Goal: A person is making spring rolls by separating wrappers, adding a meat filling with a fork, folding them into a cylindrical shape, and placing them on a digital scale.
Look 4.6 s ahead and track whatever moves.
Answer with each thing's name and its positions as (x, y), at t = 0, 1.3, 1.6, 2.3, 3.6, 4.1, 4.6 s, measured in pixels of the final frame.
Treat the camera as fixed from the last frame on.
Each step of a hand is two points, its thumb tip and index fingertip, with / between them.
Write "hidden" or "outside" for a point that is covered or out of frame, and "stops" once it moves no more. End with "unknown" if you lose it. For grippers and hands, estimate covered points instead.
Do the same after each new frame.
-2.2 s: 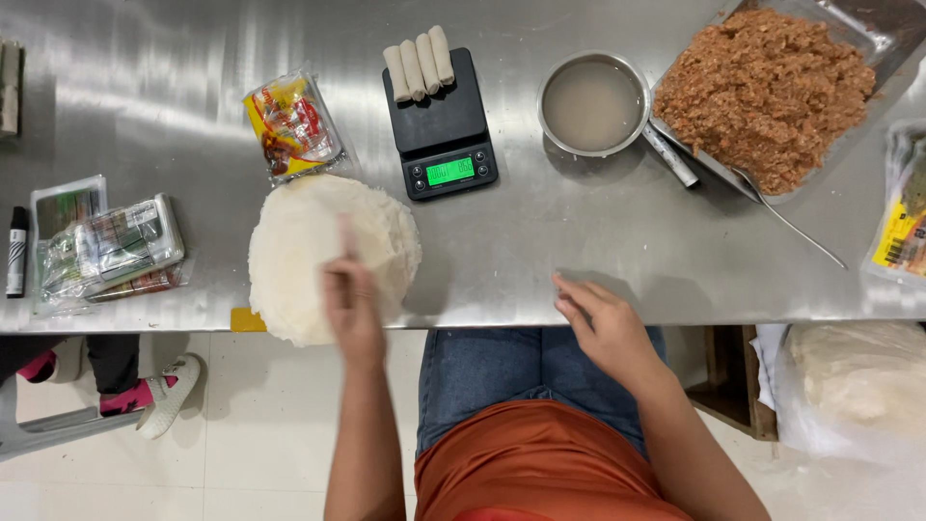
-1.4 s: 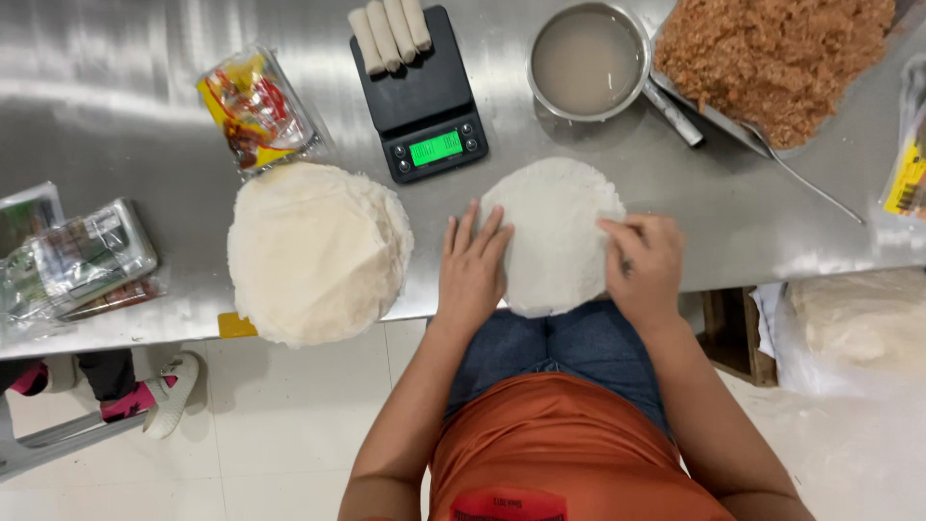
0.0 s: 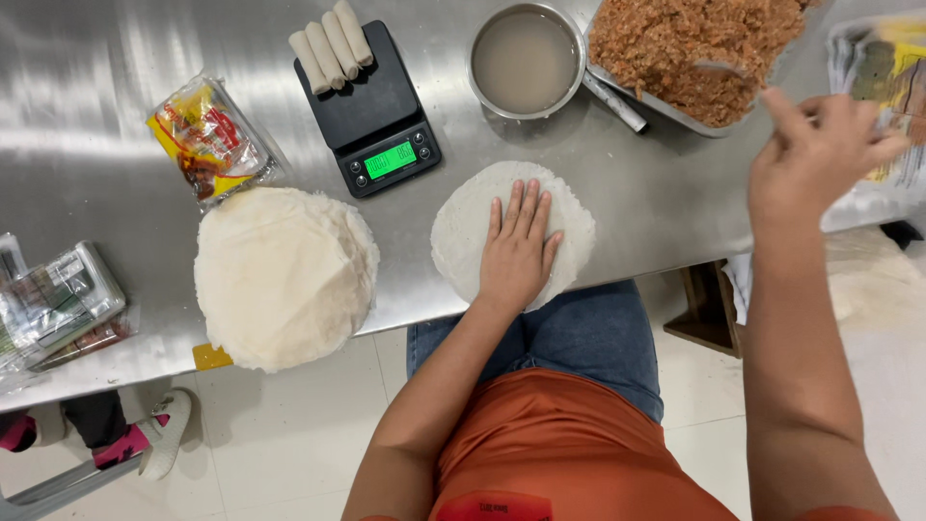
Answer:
metal fork: (761, 87) (658, 259) (629, 264) (565, 274) (731, 146) stops
thin white spring roll wrapper: (512, 234) (512, 234) (512, 234) (512, 234) (508, 215) (531, 211) (532, 212)
left hand: (563, 243)/(549, 203) (499, 303)/(505, 288) (507, 293)/(523, 289) (516, 293)/(515, 298) (459, 276)/(461, 260) (500, 262)/(519, 251) (499, 268)/(517, 254)
right hand: (821, 131)/(761, 92) (634, 253)/(633, 244) unknown

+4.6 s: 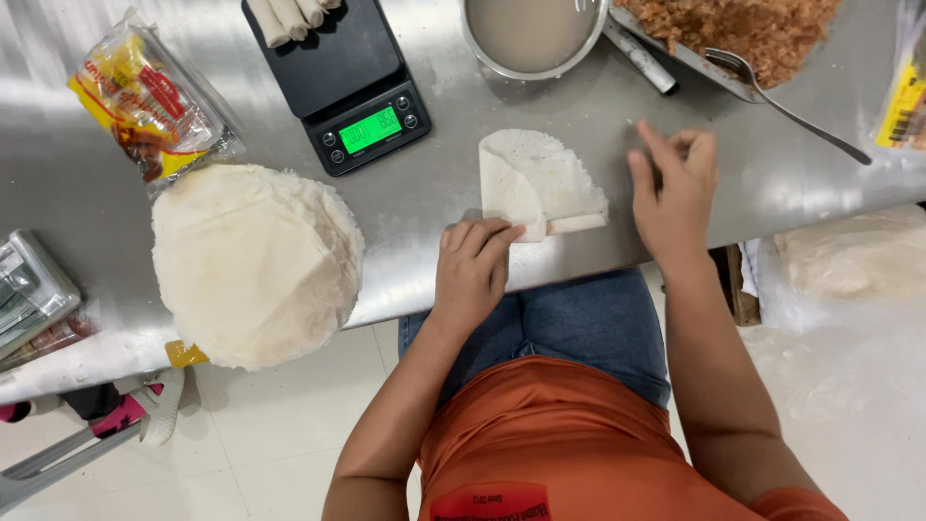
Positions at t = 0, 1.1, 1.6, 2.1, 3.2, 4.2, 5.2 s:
thin white spring roll wrapper: (540, 187) (513, 189) (510, 178) (507, 209) (509, 214) (512, 211) (507, 180)
left hand: (503, 253)/(523, 239) (502, 249)/(512, 220) (501, 226)/(513, 211) (500, 247)/(511, 234) (508, 248)/(519, 225) (516, 243)/(519, 224) (487, 168)/(479, 135)
right hand: (638, 160)/(643, 133) (535, 245)/(524, 236) (537, 221)/(521, 206) (524, 229)/(529, 227) (569, 173)/(507, 177) (587, 207)/(541, 186) (525, 155)/(526, 165)

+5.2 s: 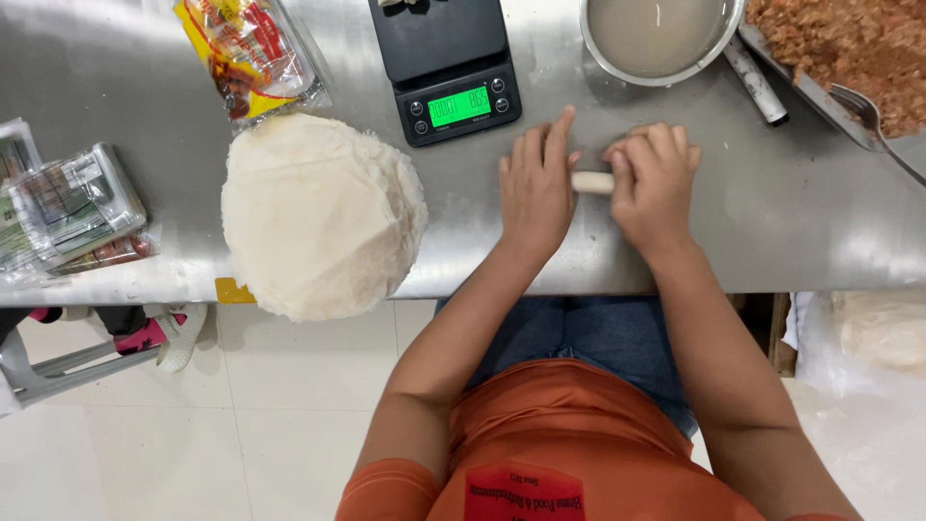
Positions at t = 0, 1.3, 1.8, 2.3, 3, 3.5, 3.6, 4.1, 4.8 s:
thin white spring roll wrapper: (592, 182) outside outside outside stops
left hand: (574, 166)/(574, 132) (543, 239)/(557, 218) (544, 239)/(559, 219) (544, 239)/(560, 220) (606, 226)/(607, 277) (591, 225)/(619, 291) (625, 244)/(638, 290) (626, 249)/(636, 325) (603, 331)/(654, 295)
right hand: (616, 161)/(611, 170) outside outside outside (491, 370)/(477, 336) (510, 397)/(488, 361) (529, 420)/(497, 352) (557, 433)/(532, 342) (535, 422)/(513, 314)

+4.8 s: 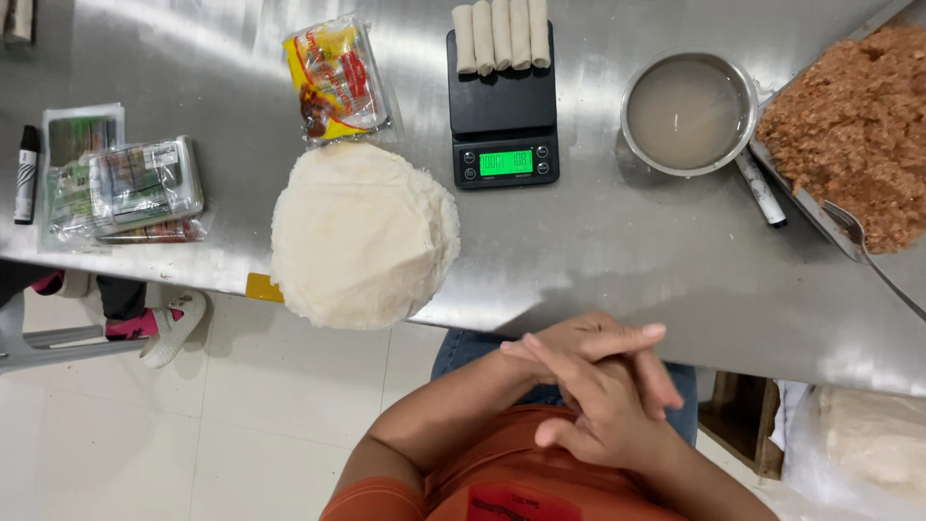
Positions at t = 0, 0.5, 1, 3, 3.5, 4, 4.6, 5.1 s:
thin white spring roll wrapper: hidden hidden hidden hidden hidden hidden (369, 229) (635, 288)
left hand: (611, 372)/(660, 348) (606, 401)/(648, 330) (559, 298)/(611, 369) (703, 438)/(722, 331) (625, 411)/(650, 303) (681, 444)/(699, 424) (380, 245)/(375, 243) (554, 286)/(541, 249)
right hand: (540, 443)/(534, 342) (569, 421)/(516, 365) (554, 464)/(554, 348) (610, 231)/(625, 218) (592, 365)/(605, 296) (567, 340)/(573, 308) (594, 329)/(582, 313) (657, 286)/(623, 272)

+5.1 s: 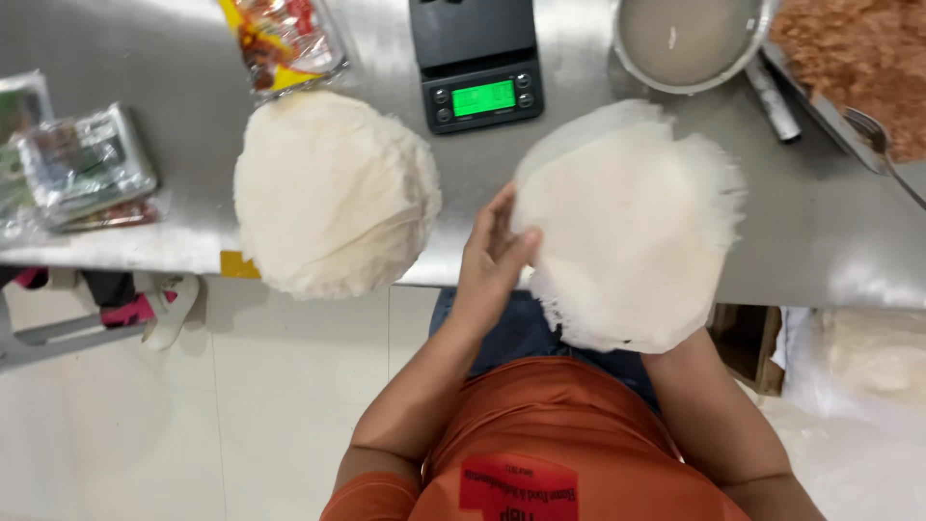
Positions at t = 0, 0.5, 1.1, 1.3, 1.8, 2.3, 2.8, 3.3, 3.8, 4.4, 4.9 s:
metal fork: (896, 174) (896, 174) (896, 174) (896, 174) outside outside (673, 263) (873, 152) (898, 181) stops
thin white spring roll wrapper: (629, 232) (590, 210) (621, 210) (621, 210) (621, 210) (621, 210) (621, 210) (617, 204) (615, 198) (634, 189) (640, 194)
thin white spring roll wrapper: (622, 217) (582, 209) (354, 182) stops
left hand: (541, 238)/(525, 198) (524, 219)/(515, 217) (316, 220)/(291, 209) (555, 231)/(547, 239) (538, 219)/(526, 225) (574, 287)/(586, 291) (573, 274)/(585, 282) (615, 241)/(613, 238) (593, 257)/(597, 253) (572, 241)/(587, 225) (606, 244)/(640, 246)
right hand: (653, 226)/(616, 215) (653, 233)/(676, 193) (722, 225)/(736, 202) (892, 211)/(916, 186) outside (892, 225)/(906, 215) (682, 276)/(678, 278) (908, 199)/(894, 166) (622, 264)/(621, 251) (611, 238)/(582, 226) (645, 258)/(645, 253)

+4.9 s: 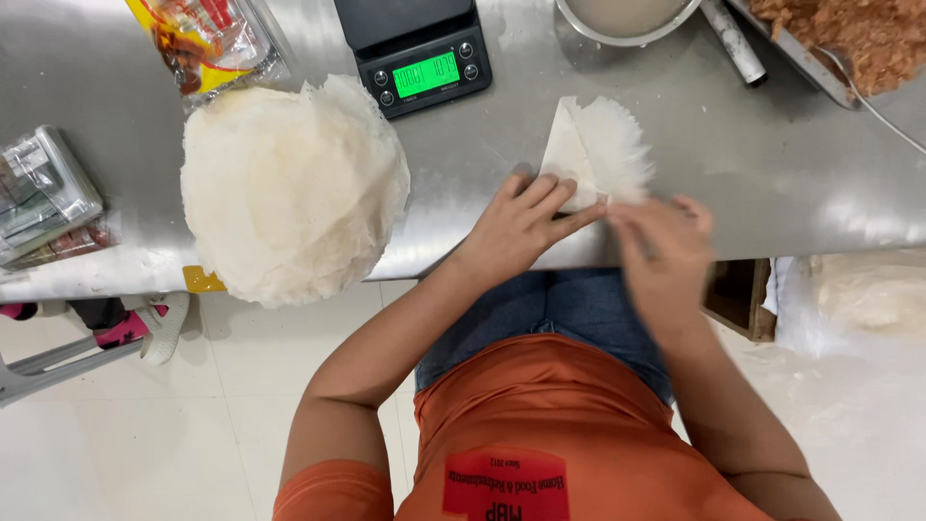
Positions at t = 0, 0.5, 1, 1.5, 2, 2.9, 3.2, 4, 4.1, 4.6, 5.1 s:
thin white spring roll wrapper: (595, 159) (579, 156) (579, 139) (567, 178) (566, 173) (564, 175) (571, 175) (572, 157) (570, 140) (542, 131) hidden
left hand: (570, 215)/(604, 213) (547, 215)/(560, 184) (557, 185)/(568, 176) (542, 188)/(560, 174) (561, 217)/(581, 197) (563, 200)/(575, 190) (568, 199)/(570, 192) (546, 169)/(560, 159) (550, 126)/(556, 104) (517, 124)/(518, 122) outside
right hand: (612, 224)/(611, 219) (586, 214)/(575, 194) (588, 188)/(576, 167) (584, 186)/(582, 191) (676, 81)/(631, 37) (652, 151)/(564, 170) (657, 183)/(591, 167) (596, 157)/(584, 156) (607, 125)/(593, 131) (599, 155)/(608, 117) (563, 192)/(556, 171)

